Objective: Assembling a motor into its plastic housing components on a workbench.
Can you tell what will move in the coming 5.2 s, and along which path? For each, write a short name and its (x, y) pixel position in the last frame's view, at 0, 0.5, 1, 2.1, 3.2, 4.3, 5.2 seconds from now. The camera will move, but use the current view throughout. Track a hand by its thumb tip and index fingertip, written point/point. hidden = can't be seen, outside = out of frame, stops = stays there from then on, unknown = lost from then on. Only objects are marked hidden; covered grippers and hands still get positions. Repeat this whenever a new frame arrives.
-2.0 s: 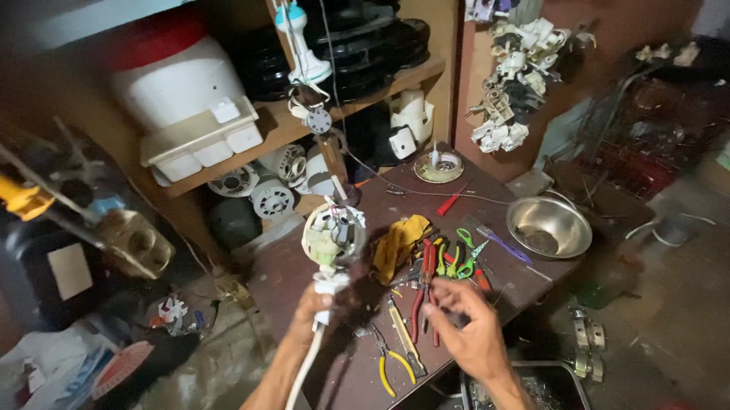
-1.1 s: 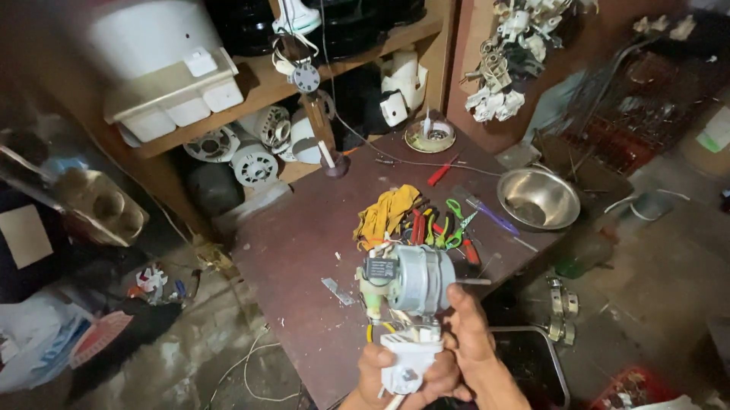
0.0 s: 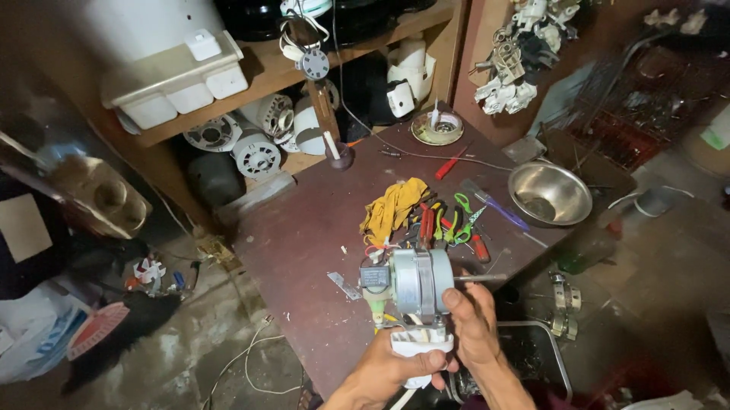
grey fan motor with white bracket and cord: (415, 286) (417, 286) (404, 272) (342, 235) (327, 254) (332, 249) (380, 265)
left hand: (445, 356)/(449, 353) (445, 355)/(454, 349) (414, 331)/(442, 333) (373, 281)/(382, 275) (375, 327)/(382, 311) (375, 320)/(382, 298) (390, 346)/(407, 326)
right hand: (445, 292)/(428, 283) (449, 291)/(436, 288) (444, 286)/(422, 277) (415, 305)/(413, 285) (405, 308)/(399, 300) (400, 311)/(395, 303) (473, 270)/(466, 262)

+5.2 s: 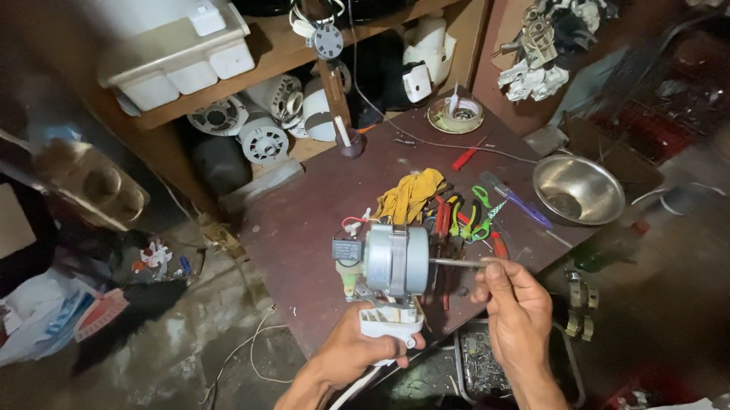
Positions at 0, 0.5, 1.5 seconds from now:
grey fan motor with white bracket and cord: (391, 263) (387, 257) (346, 235)
left hand: (400, 350)/(419, 329) (396, 344)/(413, 325) (356, 286)/(361, 277)
right hand: (492, 272)/(484, 263) (482, 267)/(476, 258) (456, 275)/(452, 262)

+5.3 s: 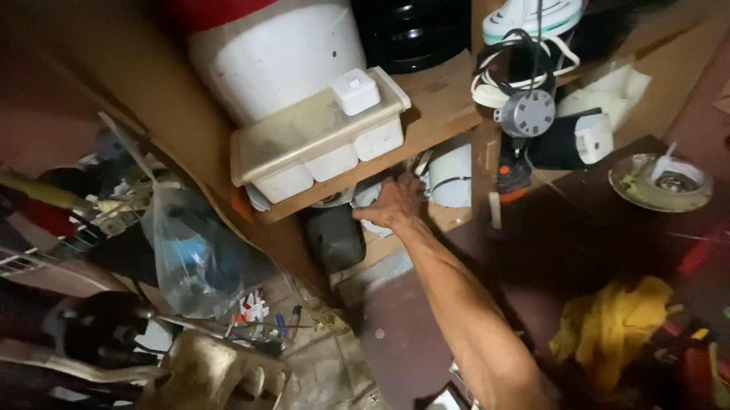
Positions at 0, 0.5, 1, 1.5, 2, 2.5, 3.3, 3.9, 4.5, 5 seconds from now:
light grey motor housing with round slotted front plate: (373, 208) (399, 203) (458, 223) outside outside outside (611, 295) (550, 275) (570, 271) (570, 271)
nested white plastic motor covers: hidden (367, 198) (393, 225) (393, 400) outside outside outside outside (403, 353) (346, 223)
right hand: (355, 220)/(386, 199) (371, 206)/(409, 181) (447, 236)/(473, 176) outside/(618, 381) outside outside (672, 332)/outside (548, 299)/(591, 249) (430, 374)/(461, 307) (325, 251)/(380, 206)

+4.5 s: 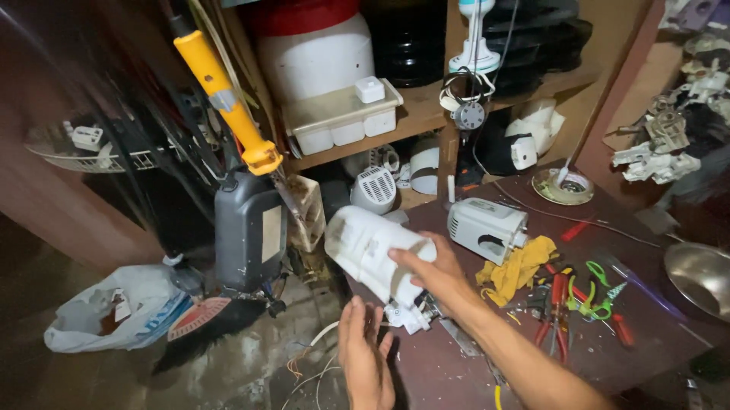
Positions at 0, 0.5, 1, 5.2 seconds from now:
nested white plastic motor covers: (376, 253) (345, 182) (322, 186) (326, 183)
left hand: (356, 303)/(356, 299) (336, 318)/(342, 317) (339, 337)/(344, 330) unknown
right hand: (392, 254)/(415, 235) (329, 198)/(370, 176) (323, 191)/(340, 166) unknown

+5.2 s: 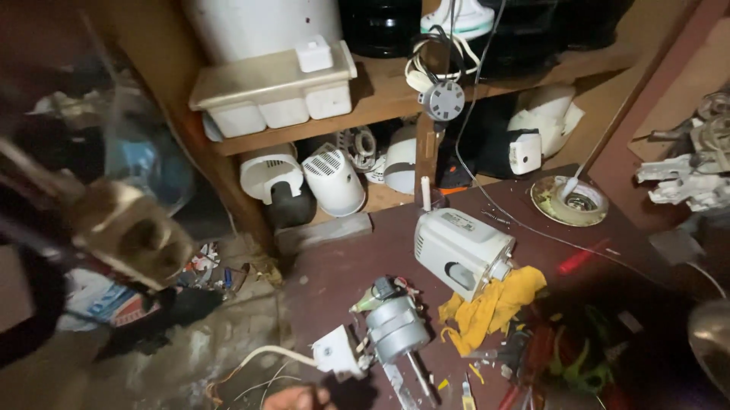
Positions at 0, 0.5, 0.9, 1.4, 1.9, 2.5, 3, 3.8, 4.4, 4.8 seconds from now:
light grey motor housing with round slotted front plate: (462, 251) (462, 251) (462, 251) (462, 251) (456, 251) outside (349, 378) outside outside outside
small screwdriver with orange-red handle: hidden outside outside outside outside outside outside outside (531, 402) outside

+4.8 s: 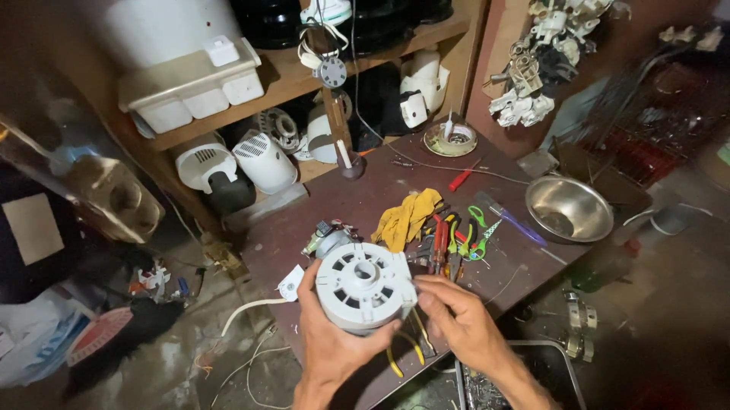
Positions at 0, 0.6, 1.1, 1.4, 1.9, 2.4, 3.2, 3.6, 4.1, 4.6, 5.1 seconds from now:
light grey motor housing with round slotted front plate: (364, 290) (372, 298) (361, 302) (367, 304) (380, 310) (383, 297) (386, 300) (389, 302) (374, 295) stops
small screwdriver with orange-red handle: (417, 285) (416, 314) (406, 295) (411, 293) (426, 291) (419, 308) (421, 316) (423, 311) (429, 306) (418, 303) (424, 298)
left hand: (392, 324)/(320, 263) (377, 333)/(337, 262) (390, 313)/(322, 270) (397, 314)/(325, 274) (397, 317)/(339, 273) (412, 339)/(346, 262) (414, 332)/(351, 267) (407, 329)/(350, 268) (389, 317)/(332, 263) (401, 323)/(334, 269) (404, 323)/(331, 271)
right hand: (424, 300)/(410, 281) (435, 318)/(413, 310) (418, 311)/(408, 288) (419, 309)/(415, 285) (435, 305)/(425, 283) (440, 312)/(421, 307) (443, 319)/(421, 311) (449, 310)/(428, 305) (448, 308)/(436, 300) (419, 315)/(421, 297) (430, 306)/(423, 292)

